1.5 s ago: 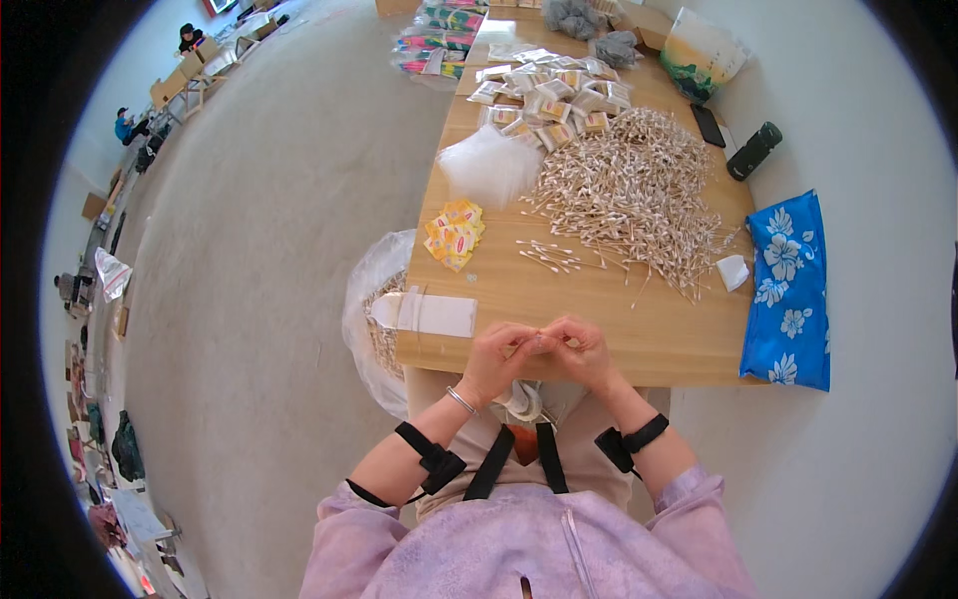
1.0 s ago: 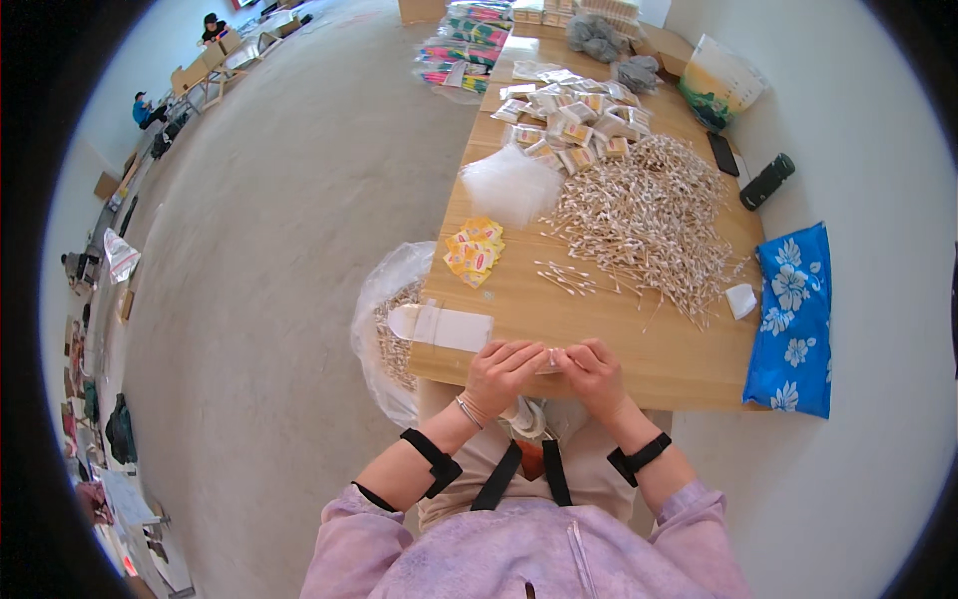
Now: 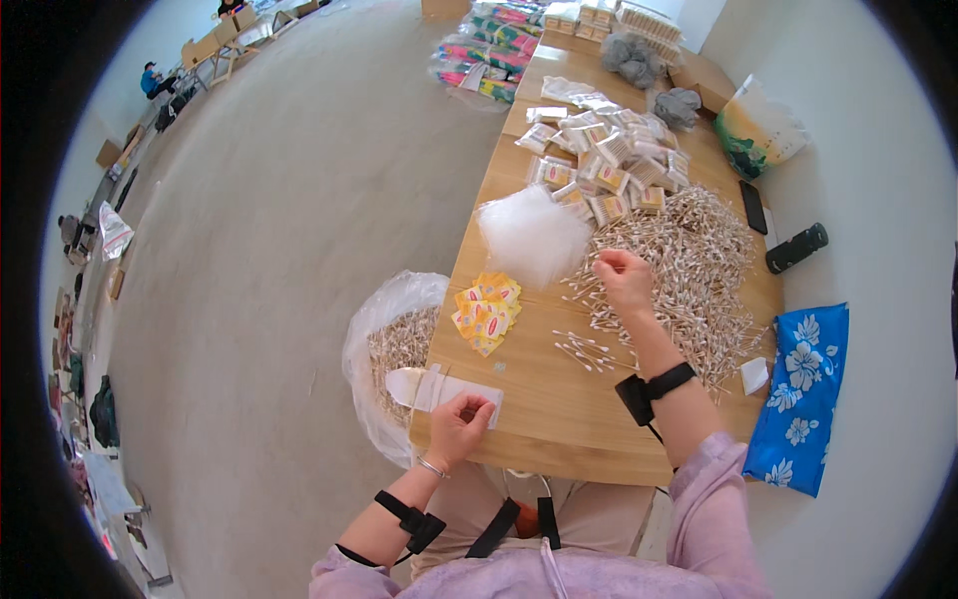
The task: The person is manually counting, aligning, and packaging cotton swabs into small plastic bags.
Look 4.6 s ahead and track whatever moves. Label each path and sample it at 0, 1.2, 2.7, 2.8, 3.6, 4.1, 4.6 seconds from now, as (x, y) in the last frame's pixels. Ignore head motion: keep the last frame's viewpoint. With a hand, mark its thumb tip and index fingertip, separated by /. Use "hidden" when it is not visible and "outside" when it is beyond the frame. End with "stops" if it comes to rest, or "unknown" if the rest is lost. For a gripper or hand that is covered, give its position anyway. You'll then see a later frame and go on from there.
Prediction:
small clear plastic bag: hidden (419, 381) (396, 393) (388, 387) (373, 367) (383, 369) (386, 378)
left hand: (490, 406)/(487, 407) (446, 405)/(438, 390) (390, 400)/(384, 403) (389, 403)/(381, 405) (385, 377)/(385, 379) (400, 385)/(404, 386) (418, 397)/(421, 402)
right hand: (592, 264)/(601, 251) (459, 375)/(459, 386) (405, 415)/(409, 416) (402, 420)/(402, 422) (402, 365)/(405, 364) (419, 364)/(422, 361) (423, 361)/(427, 362)

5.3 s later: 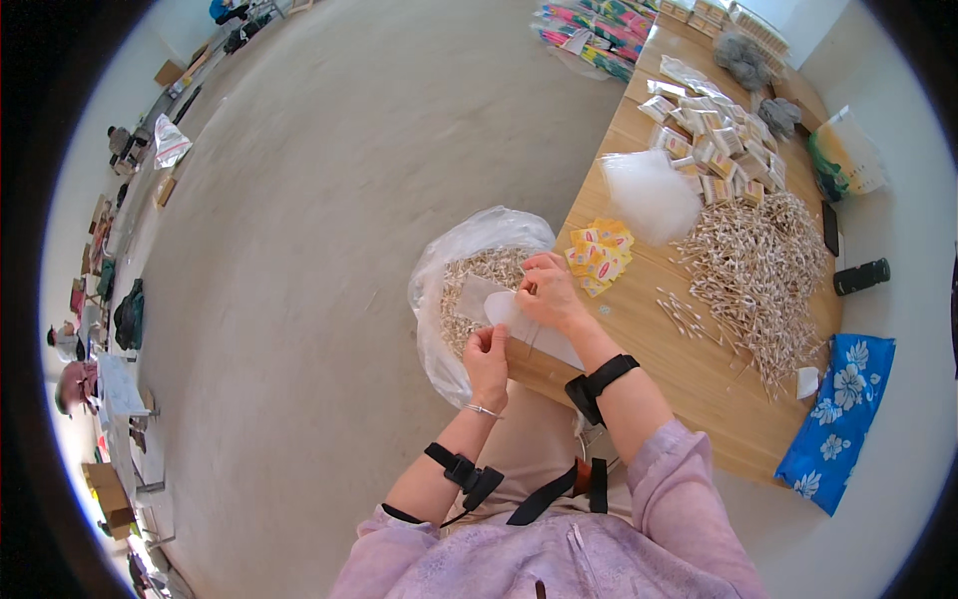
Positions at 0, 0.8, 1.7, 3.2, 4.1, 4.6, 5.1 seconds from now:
small bunch of cotton swabs: (680, 313) (674, 324) (678, 363) (674, 363) (672, 366) (672, 362) (676, 357)
left hand: (503, 324)/(502, 333) (615, 362)/(621, 340) (651, 361)/(657, 352) (654, 363)/(659, 340) (651, 362)/(655, 357) (651, 364)/(659, 331) (651, 356)/(656, 348)
right hand: (524, 290)/(526, 293) (664, 328)/(671, 318) (670, 339)/(682, 314) (689, 362)/(691, 353) (703, 353)/(706, 349) (692, 363)/(697, 346) (692, 361)/(695, 357)

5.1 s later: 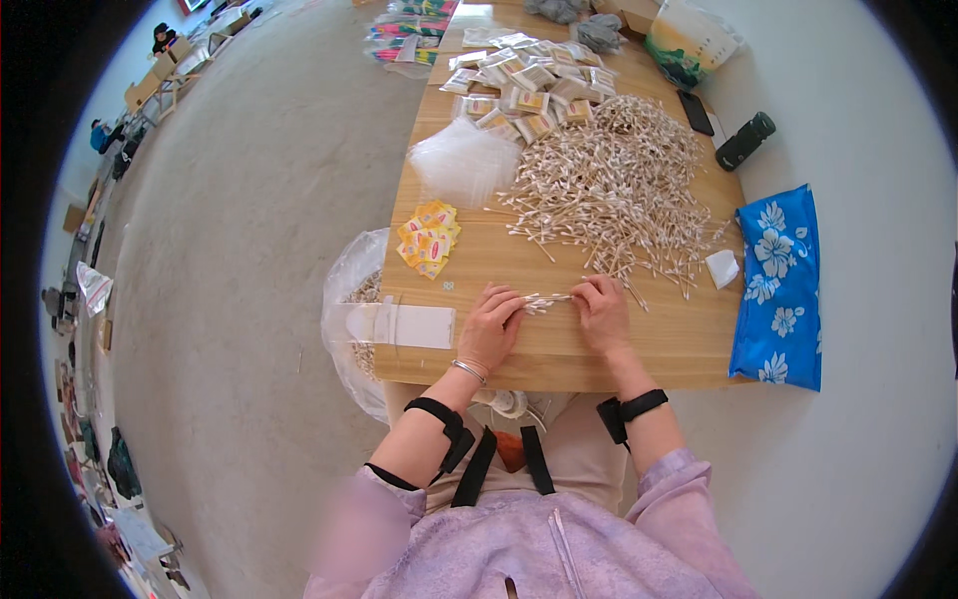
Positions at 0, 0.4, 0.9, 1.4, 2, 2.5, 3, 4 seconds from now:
small bunch of cotton swabs: (534, 302) (535, 306) (536, 305) (536, 304) (534, 313) (533, 313) (535, 312) (511, 314)
left hand: (521, 312)/(522, 302) (522, 313)/(523, 305) (523, 312)/(525, 304) (523, 311)/(523, 305) (524, 317)/(527, 310) (532, 329)/(524, 293) (532, 323)/(522, 293) (482, 290)/(484, 274)
right hand: (575, 300)/(575, 294) (596, 291)/(598, 285) (565, 306)/(565, 301) (583, 304)/(580, 302) (592, 298)/(590, 292) (578, 289)/(577, 276) (570, 290)/(562, 282) (499, 351)/(518, 298)

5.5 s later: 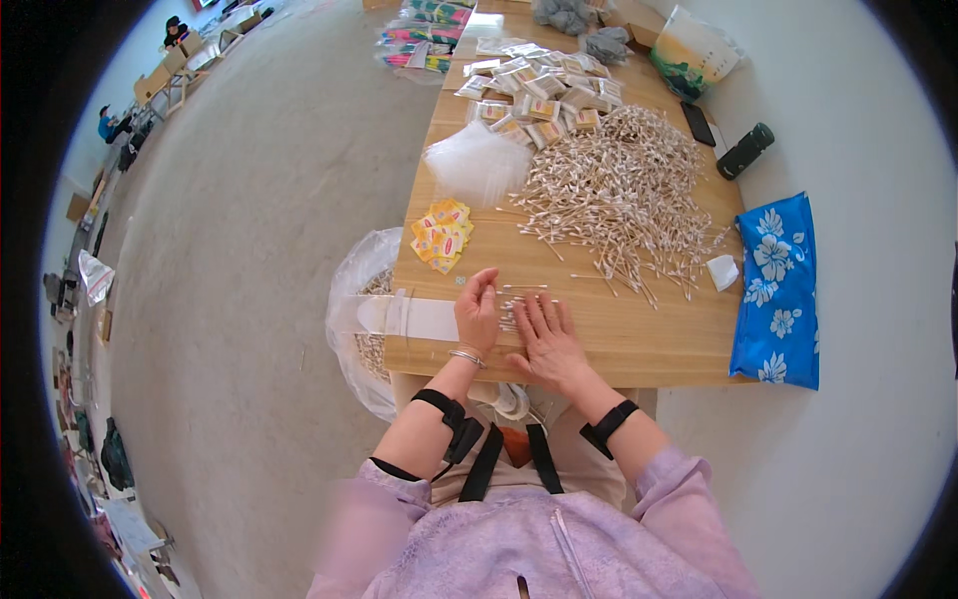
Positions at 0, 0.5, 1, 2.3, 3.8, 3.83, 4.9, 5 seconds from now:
left hand: (488, 286)/(493, 272) (487, 286)/(492, 272) (483, 285)/(485, 266) (465, 283)/(476, 268) stops
right hand: (508, 356)/(522, 302) (507, 340)/(524, 288) (533, 308)/(547, 269) (499, 360)/(521, 289) (496, 356)/(507, 300) (496, 355)/(507, 300) (522, 307)/(521, 293) (521, 308)/(521, 295)

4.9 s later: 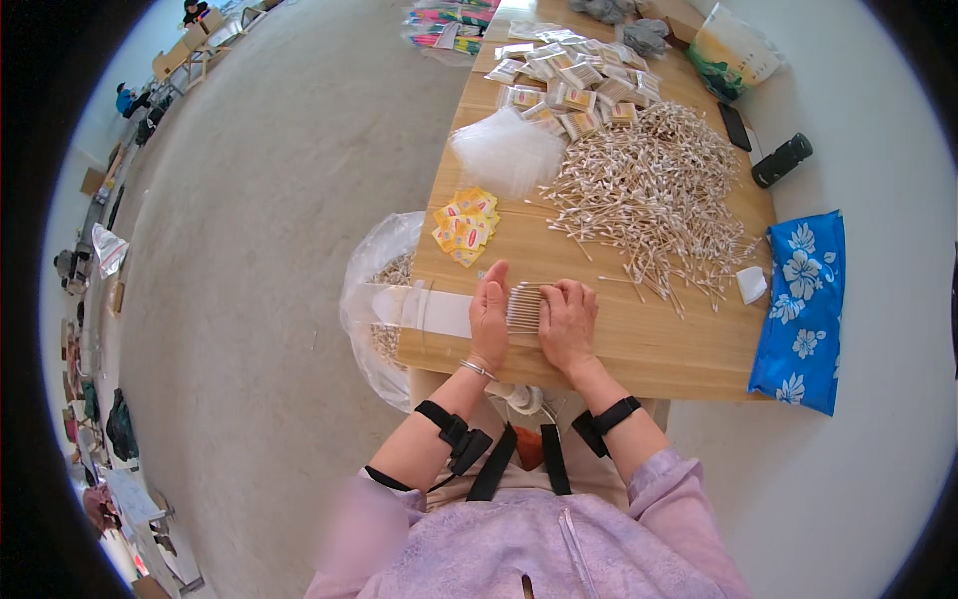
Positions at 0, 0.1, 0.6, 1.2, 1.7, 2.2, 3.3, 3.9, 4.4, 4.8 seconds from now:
left hand: (490, 280)/(500, 263) (490, 281)/(499, 264) (493, 282)/(501, 265) (494, 281)/(509, 266) (493, 281)/(509, 266) (491, 281)/(509, 267) (532, 373)/(524, 328) (537, 369)/(522, 320) (539, 361)/(522, 315) (526, 348)/(521, 310)
right hand: (545, 306)/(546, 291) (545, 307)/(546, 293) (538, 305)/(539, 294) (560, 290)/(557, 268) (555, 301)/(560, 274) (512, 350)/(545, 296) (515, 348)/(542, 292) (520, 347)/(541, 294) stops

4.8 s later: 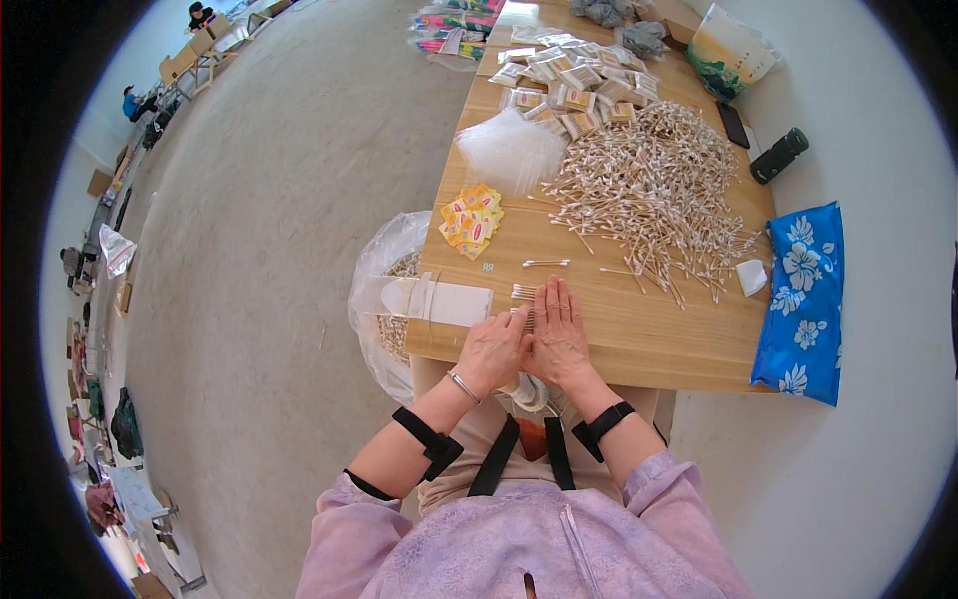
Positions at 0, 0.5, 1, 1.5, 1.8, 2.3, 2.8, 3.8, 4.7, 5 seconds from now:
small bunch of cotton swabs: (531, 310) (531, 316) (529, 319) (528, 316) (521, 312) (473, 307) (468, 308) (439, 305) (403, 298) (398, 295)
left hand: (529, 339)/(524, 302) (517, 343)/(524, 295) (519, 334)/(522, 287) (518, 326)/(515, 291) (504, 290)/(502, 266) (454, 280)/(461, 263) (447, 281)/(457, 264) (412, 323)/(422, 280) (392, 286)/(390, 283) (407, 287)/(406, 287)

